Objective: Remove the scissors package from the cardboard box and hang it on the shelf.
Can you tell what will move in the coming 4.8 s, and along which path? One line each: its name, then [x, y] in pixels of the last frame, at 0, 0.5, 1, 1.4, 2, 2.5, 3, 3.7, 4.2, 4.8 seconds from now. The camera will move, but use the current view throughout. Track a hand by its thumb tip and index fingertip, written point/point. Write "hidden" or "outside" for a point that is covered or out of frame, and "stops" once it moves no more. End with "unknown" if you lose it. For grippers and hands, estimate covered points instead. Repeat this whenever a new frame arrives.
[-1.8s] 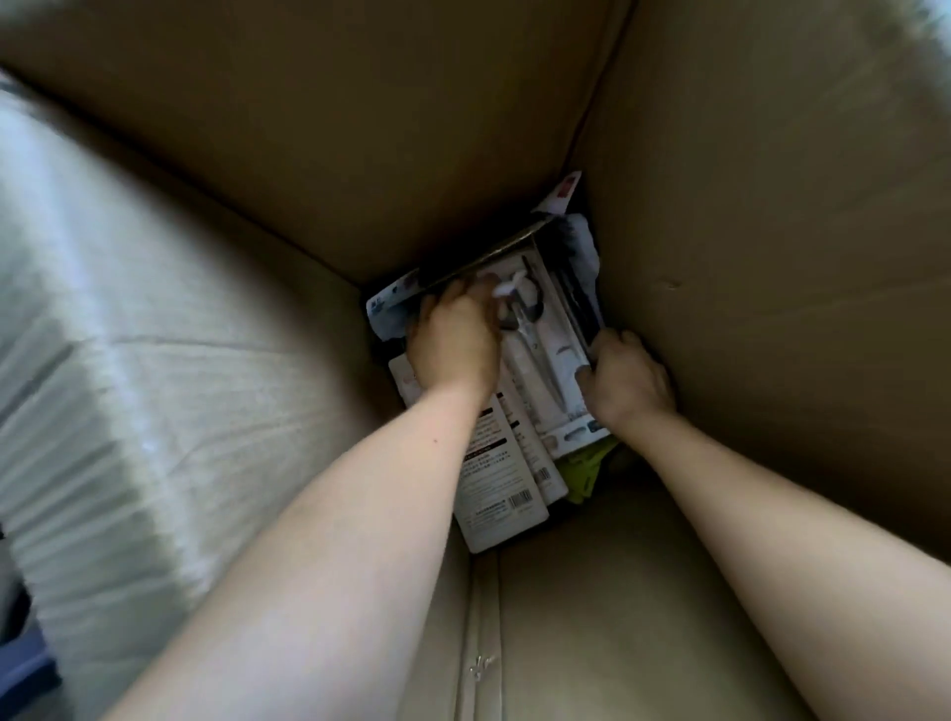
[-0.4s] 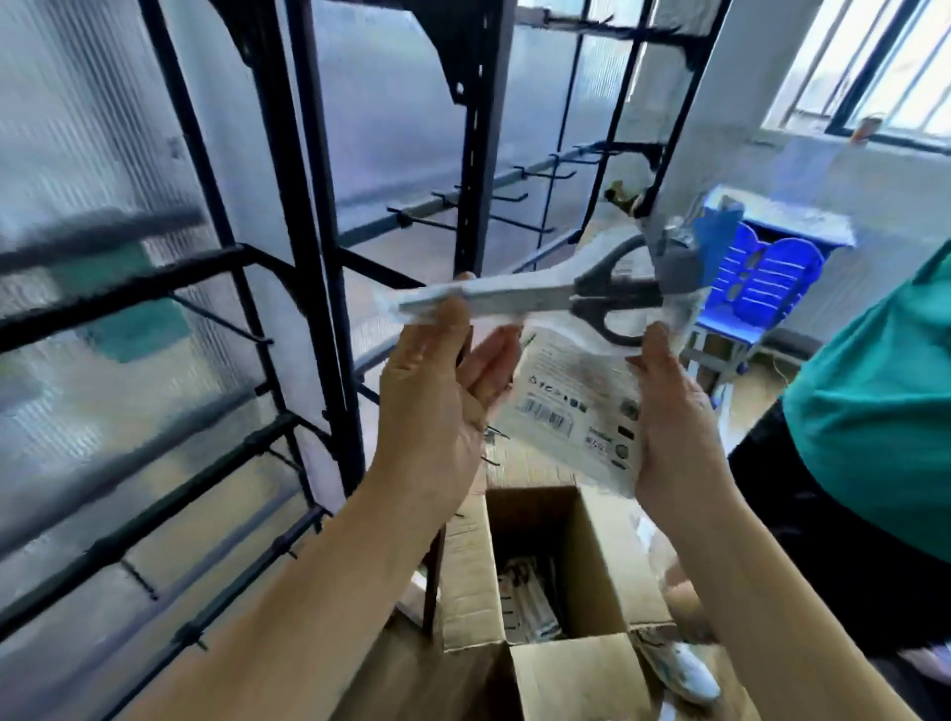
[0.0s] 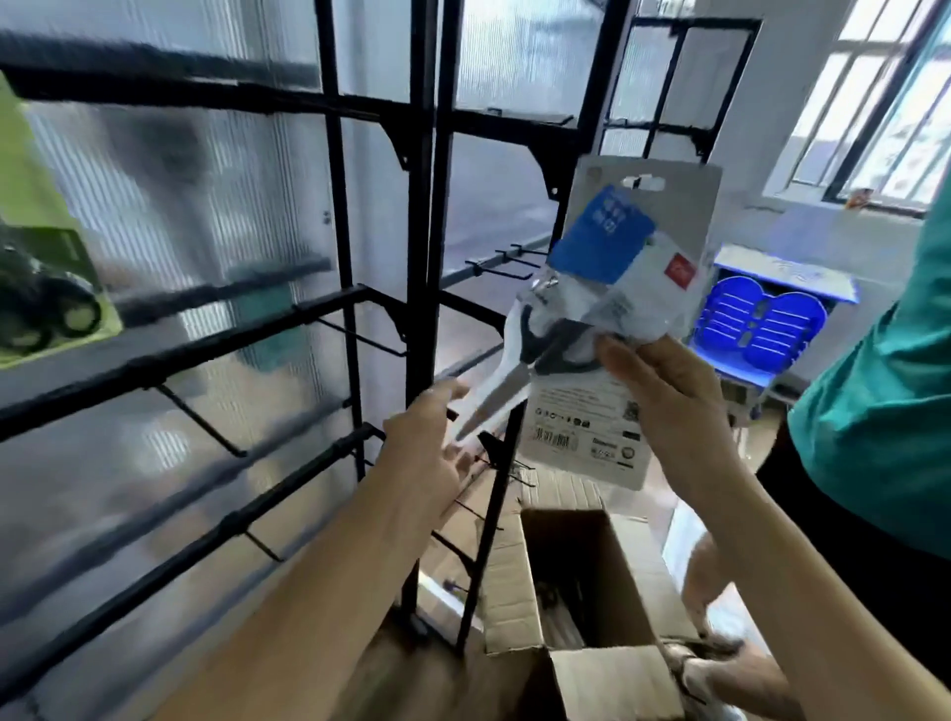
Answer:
blue-and-white Deli scissors package: [562, 317] [345, 334] outside outside outside outside outside outside stops
white scissors package with Japanese text: [612, 349] [398, 349] [134, 240] [22, 391] outside outside outside outside outside hidden
left hand: [476, 375]/[462, 381] [307, 228]/[301, 223] outside outside unknown
right hand: [591, 337]/[585, 349] [355, 343]/[350, 354] [112, 248]/[65, 235] [13, 389]/outside outside outside [6, 359]/outside outside outside outside

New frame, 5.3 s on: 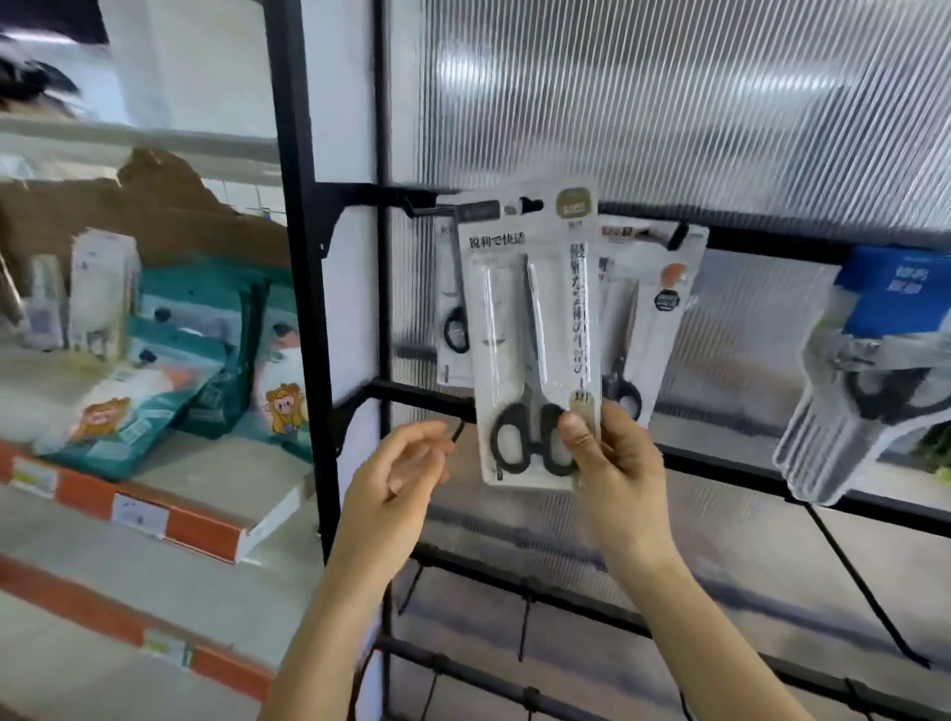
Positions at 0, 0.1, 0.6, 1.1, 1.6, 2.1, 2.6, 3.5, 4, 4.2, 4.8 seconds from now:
white scissors package with Japanese text: [532, 334] [513, 317] [470, 322] [449, 332] [461, 333] [431, 332] [462, 318] hidden hidden hidden hidden
left hand: [442, 445]/[459, 431] [430, 431]/[440, 417] [401, 433]/[417, 417] [390, 431]/[406, 417] [395, 420]/[413, 403] [389, 213]/[389, 258] [385, 242]/[381, 228] outside unknown
right hand: [563, 408]/[566, 438] [545, 393]/[544, 422] [525, 394]/[527, 428] [505, 393]/[507, 429] [513, 391]/[511, 422] [482, 333]/[474, 332] [483, 196]/[487, 228] outside unknown

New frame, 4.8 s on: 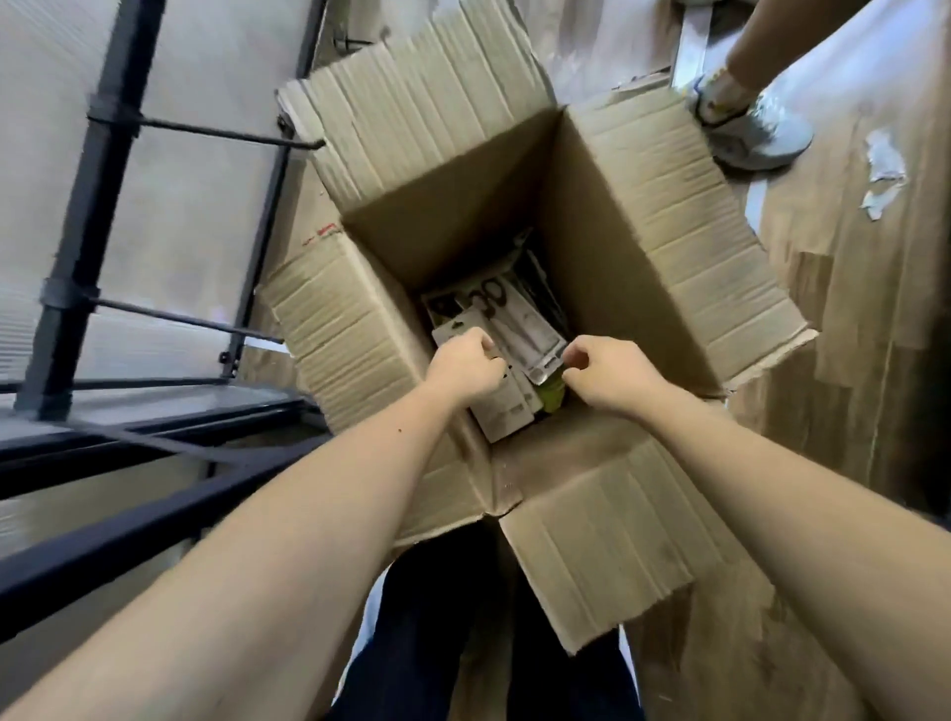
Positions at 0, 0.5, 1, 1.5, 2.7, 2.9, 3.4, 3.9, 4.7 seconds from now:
orange-trimmed white scissors package: [493, 384] [493, 384] [492, 373] [502, 337] hidden hidden hidden hidden hidden
white scissors package with gold stripe: [513, 320] [511, 327] [525, 330] [555, 335] hidden hidden hidden hidden hidden
left hand: [496, 356]/[489, 344] [492, 332]/[464, 298] [477, 328]/[459, 315] [484, 306]/[496, 301] unknown
right hand: [566, 363]/[559, 358] [529, 347]/[547, 314] [534, 341]/[540, 333] [566, 306]/[566, 325] unknown

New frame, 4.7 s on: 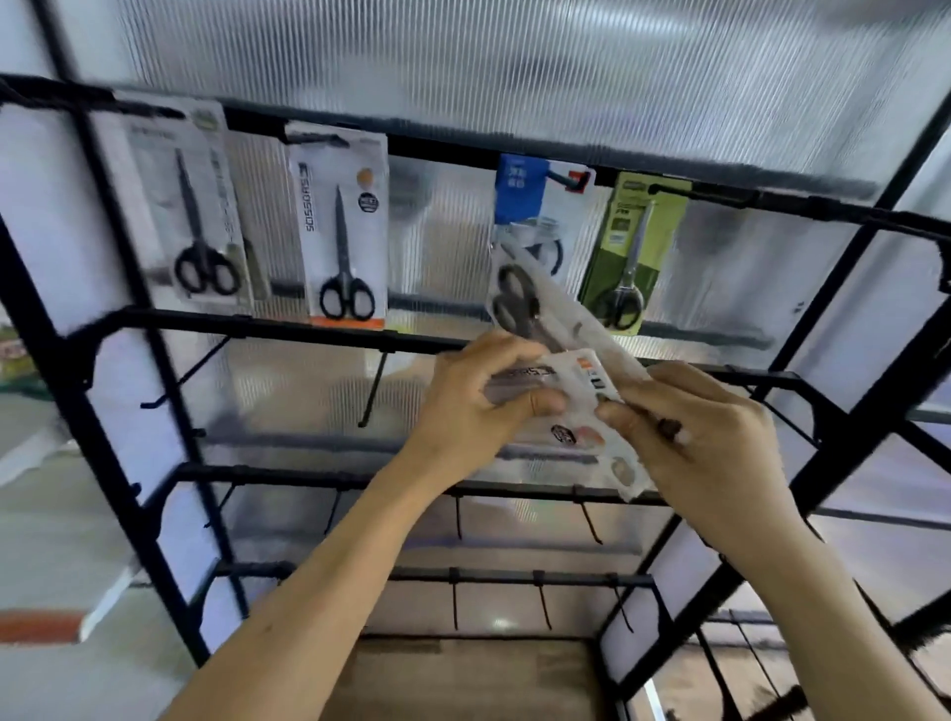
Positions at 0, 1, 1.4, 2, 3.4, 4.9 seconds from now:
orange-trimmed white scissors package: [550, 401] [366, 434] [183, 392] [275, 292] [287, 262] [288, 234]
white scissors package with gold stripe: [572, 339] [433, 381] [271, 366] [384, 363] [387, 308] [399, 328]
left hand: [572, 397]/[560, 362] [309, 337]/[308, 334] [139, 281]/[148, 284] [268, 198]/[267, 214] [266, 168]/[250, 195] [254, 121]/[244, 159]
right hand: [600, 402]/[594, 399] [413, 408]/[393, 365] [238, 315]/[203, 298] [403, 305]/[371, 296] [392, 255]/[370, 237] [405, 279]/[384, 262]

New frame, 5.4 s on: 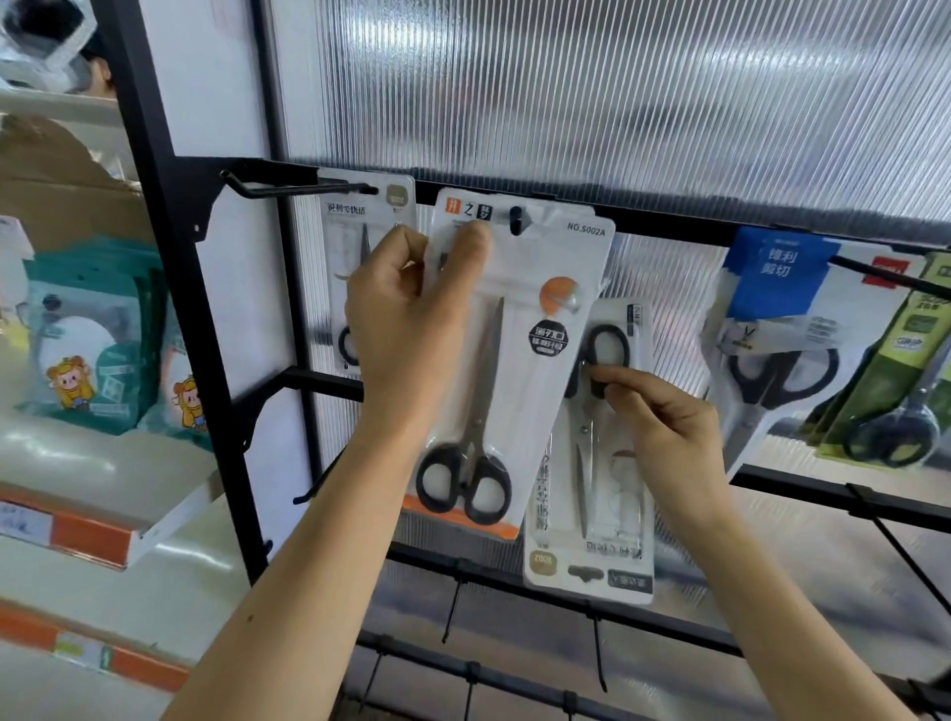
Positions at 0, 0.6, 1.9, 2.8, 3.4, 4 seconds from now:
orange-trimmed white scissors package: [505, 364] [502, 356] [521, 297] stops
white scissors package with gold stripe: [594, 449] [595, 452] [563, 359] [393, 390] [263, 331] [285, 313]
left hand: [473, 220]/[438, 285] [491, 213]/[440, 280] [506, 300]/[513, 287] [397, 372]/[371, 334] [236, 312]/[176, 222] [263, 271]/[230, 202]
right hand: [606, 388]/[587, 368] [607, 387]/[592, 367] [620, 416]/[688, 338] [426, 361]/[406, 377] [379, 395]/[358, 379] [358, 403]/[335, 392]

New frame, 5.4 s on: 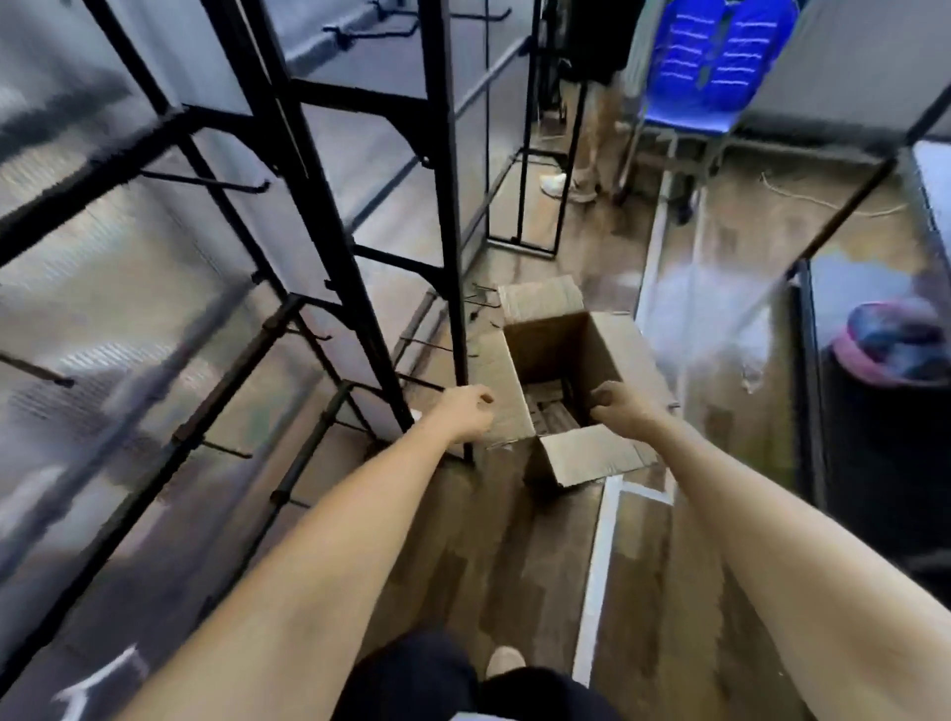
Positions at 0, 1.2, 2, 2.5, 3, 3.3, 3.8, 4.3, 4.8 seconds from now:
orange-trimmed white scissors package: hidden [535, 407] [547, 417] [587, 285] [620, 94] [647, 9] outside outside hidden
white scissors package with gold stripe: hidden [566, 416] [567, 411] [615, 309] [687, 124] outside [613, 94] outside hidden
left hand: [490, 412]/[493, 400] [552, 403]/[543, 389] [550, 393]/[547, 395] [592, 264]/[588, 269] [583, 98]/[586, 91] [592, 20]/[602, 1] outside outside unknown
right hand: [591, 408]/[592, 393] [572, 410]/[574, 406] [571, 403]/[570, 402] [620, 300]/[610, 287] [650, 171]/[672, 119] [671, 53]/outside [547, 26]/[628, 44] outside unknown

